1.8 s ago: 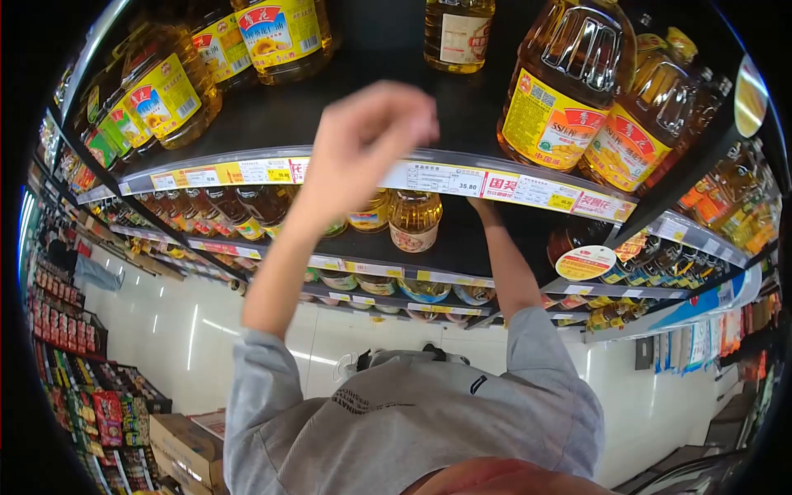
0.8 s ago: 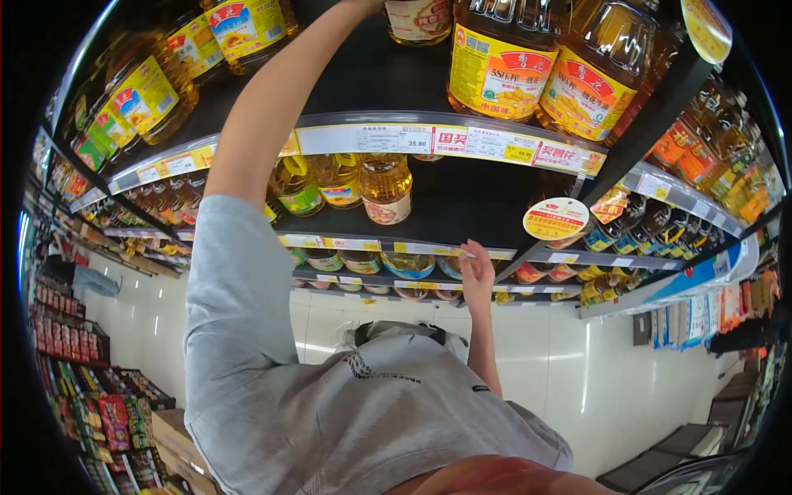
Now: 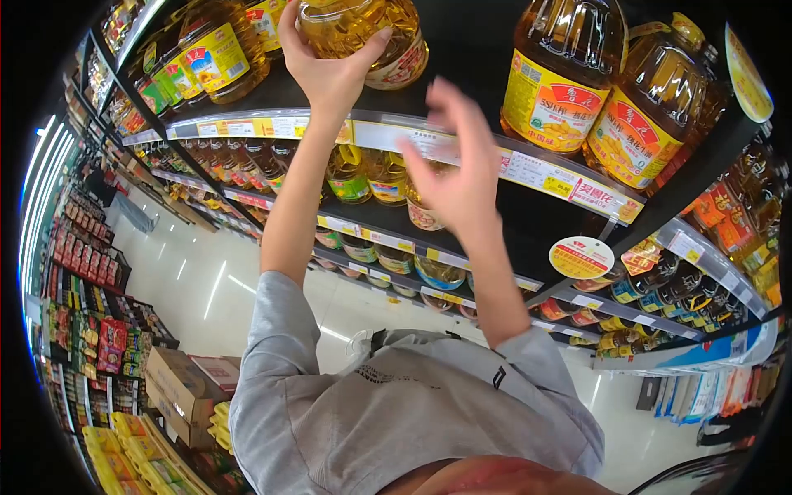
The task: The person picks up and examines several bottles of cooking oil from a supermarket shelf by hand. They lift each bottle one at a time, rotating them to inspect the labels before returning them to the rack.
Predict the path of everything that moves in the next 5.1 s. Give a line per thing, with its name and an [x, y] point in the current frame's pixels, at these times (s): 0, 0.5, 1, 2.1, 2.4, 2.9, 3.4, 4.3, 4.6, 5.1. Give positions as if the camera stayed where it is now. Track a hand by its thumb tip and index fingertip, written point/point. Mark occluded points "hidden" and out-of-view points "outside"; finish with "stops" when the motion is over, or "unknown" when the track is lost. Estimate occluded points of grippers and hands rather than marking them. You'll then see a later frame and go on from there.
oil bottle with cream label: [365, 35] [271, 50] [394, 263] [436, 343] [473, 310] [517, 209] [483, 193] [466, 191] stops
yellow-label oil bottle with hang tag: [561, 77] [561, 77] [561, 77] [561, 77] [561, 77] [561, 77] [561, 77] [557, 101] [514, 59] [390, 100]
left hand: [387, 32]/[299, 4] [288, 60]/[213, 29] [393, 300]/[321, 224] [465, 296]/[467, 268] [486, 314]/[495, 251] [514, 214]/[503, 175] [506, 247]/[510, 225] [599, 80]/outside [540, 85]/[452, 6] [449, 147]/[344, 67]
right hand: [406, 148]/[437, 98] [340, 68]/outside [383, 308]/[444, 248] [447, 349]/[479, 316] [462, 321]/[506, 273] [484, 234]/[517, 199] [464, 200]/[472, 181] [483, 227]/[523, 215] [494, 236]/[520, 225] [441, 140]/[503, 40]

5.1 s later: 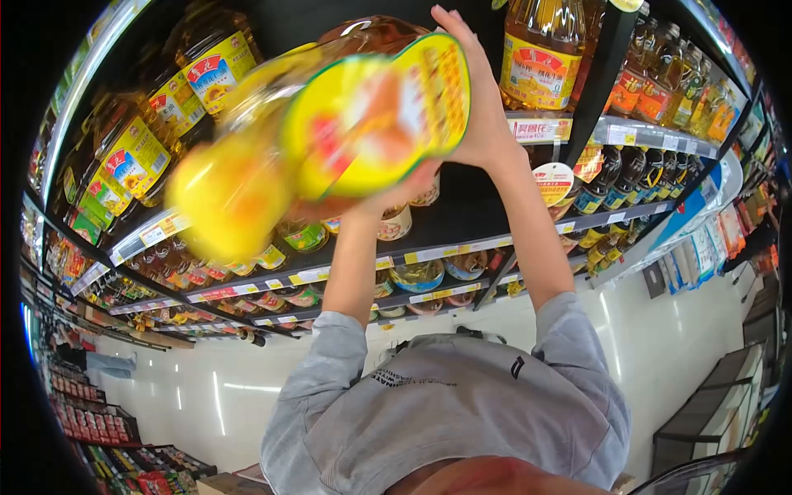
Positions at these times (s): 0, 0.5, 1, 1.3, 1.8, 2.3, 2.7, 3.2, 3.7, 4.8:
yellow-label oil bottle with hang tag: [340, 118] [408, 252] [457, 250] [466, 203] [435, 195] [433, 196] [434, 203] stops
oil bottle with yellow-orange label: [542, 56] [542, 56] [542, 56] [542, 56] [542, 56] [542, 56] [544, 50] [532, 53] [397, 58] [451, 295]
left hand: [415, 133]/[290, 101] [426, 285]/[369, 228] [468, 240]/[441, 213] [480, 228]/[443, 174] [452, 218]/[413, 182] [475, 193]/[471, 180] [567, 44]/outside [566, 38]/outside [447, 71]/[338, 40] [457, 279]/[440, 253]
right hand: [402, 133]/[434, 29] [421, 315]/[447, 248] [474, 271]/[484, 247] [465, 249]/[477, 201] [438, 234]/[442, 195] [439, 232]/[443, 195] [456, 242]/[479, 207] [473, 255]/[494, 231] [477, 245]/[499, 213] [453, 315]/[469, 283]

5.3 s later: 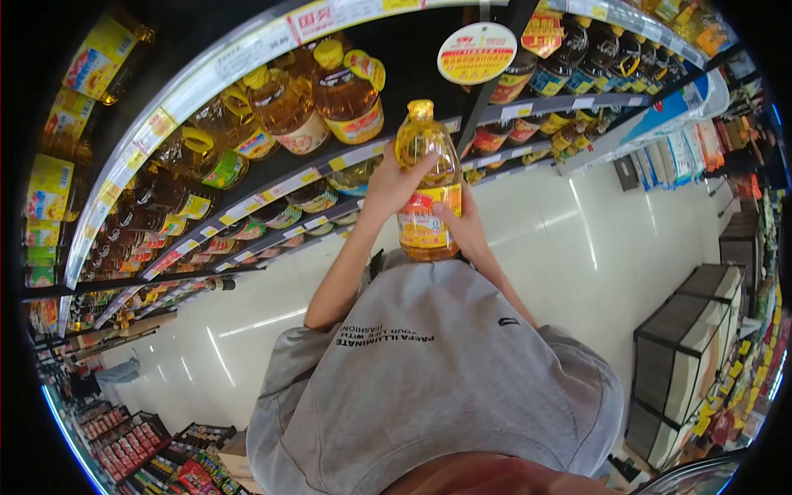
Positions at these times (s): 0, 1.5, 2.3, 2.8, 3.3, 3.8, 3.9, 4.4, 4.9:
oil bottle with yellow-orange label: [428, 188] [446, 165] [432, 111] [425, 76] [400, 55] hidden hidden hidden [377, 42]
left hand: [436, 157]/[405, 143] [468, 145]/[405, 130] [434, 160]/[401, 126] [427, 119]/[391, 90] [355, 220]/[348, 211] [349, 239]/[348, 237] [351, 242]/[349, 240] [349, 230]/[347, 223] [408, 85]/[404, 64]
right hand: [432, 206]/[447, 174] [456, 193]/[475, 151] [456, 115]/[443, 110] [428, 76]/[432, 74] [382, 43]/[400, 21] [375, 40]/[387, 19] [378, 46]/[392, 24] [399, 84]/[415, 64] [485, 184]/[486, 170]

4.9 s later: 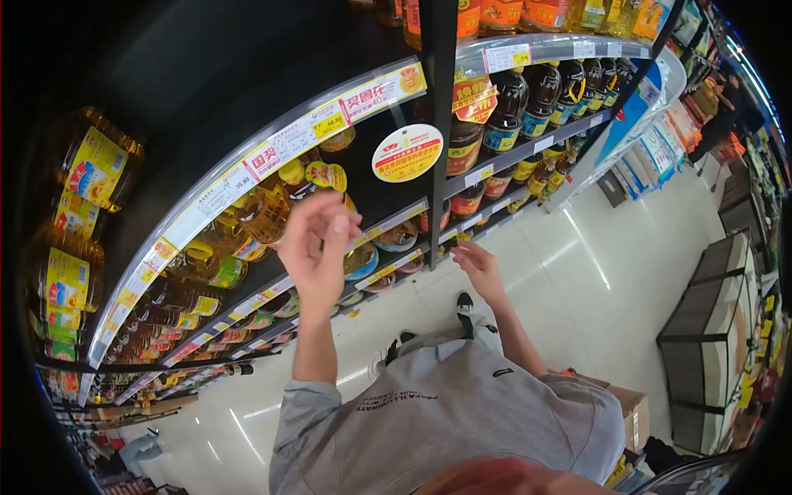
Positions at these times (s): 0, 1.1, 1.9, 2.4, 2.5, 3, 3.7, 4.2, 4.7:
oil bottle with red label: [412, 19] outside [205, 74] [244, 316] [294, 337] [379, 294] [406, 286] [385, 208] [366, 152]
left hand: [342, 215]/[337, 195] outside [177, 65]/[120, 87] [204, 419]/[153, 390] [271, 409]/[211, 378] [352, 280]/[321, 267] [403, 299]/[385, 273] [404, 256]/[362, 219] [385, 289]/[376, 275]
right hand: [456, 257]/[456, 243] [502, 205]/[496, 196] [461, 207]/[453, 202] [458, 231]/[447, 219] [454, 241]/[438, 232] [412, 301]/[388, 274] [415, 318]/[418, 280] [391, 246]/[411, 194] [357, 176]/[369, 155]

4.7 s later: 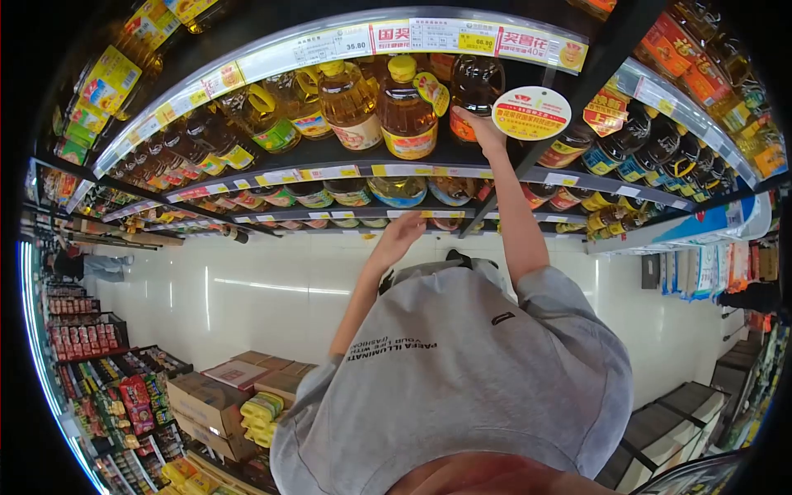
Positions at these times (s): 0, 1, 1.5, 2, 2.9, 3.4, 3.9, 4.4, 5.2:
oil bottle with red label: [475, 97] [459, 85] [459, 85] [459, 85] [459, 85] [459, 85] [459, 85] hidden hidden
oil bottle with red label: outside outside outside outside [384, 231] [428, 266] [472, 200] [476, 113] [467, 103]
left hand: [424, 229]/[421, 212] [511, 22]/[507, 2] unknown
right hand: [456, 112]/[476, 101] [484, 203]/[490, 186] [527, 216]/[526, 202] [523, 199]/[517, 190] [455, 223]/[428, 204] [443, 269]/[449, 241] [459, 229]/[493, 182] [458, 136]/[472, 115] [472, 206]/[486, 179]

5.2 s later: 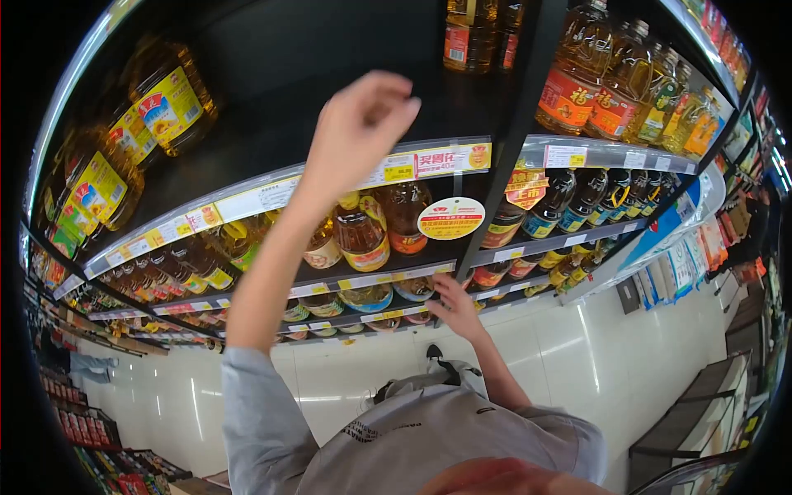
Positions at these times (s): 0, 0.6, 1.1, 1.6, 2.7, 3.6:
oil bottle with red label: [469, 35] [456, 41] [425, 53] [236, 105] [405, 339] [443, 279]
left hand: [416, 114]/[405, 97] outside outside [144, 129]/[179, 73] [376, 283]/[400, 290] [427, 260]/[406, 225]
right hand: [429, 302]/[437, 275] [511, 286]/[511, 276] [493, 277]/[489, 265] [457, 288]/[453, 276] [417, 385]/[416, 350] [429, 308]/[452, 278]

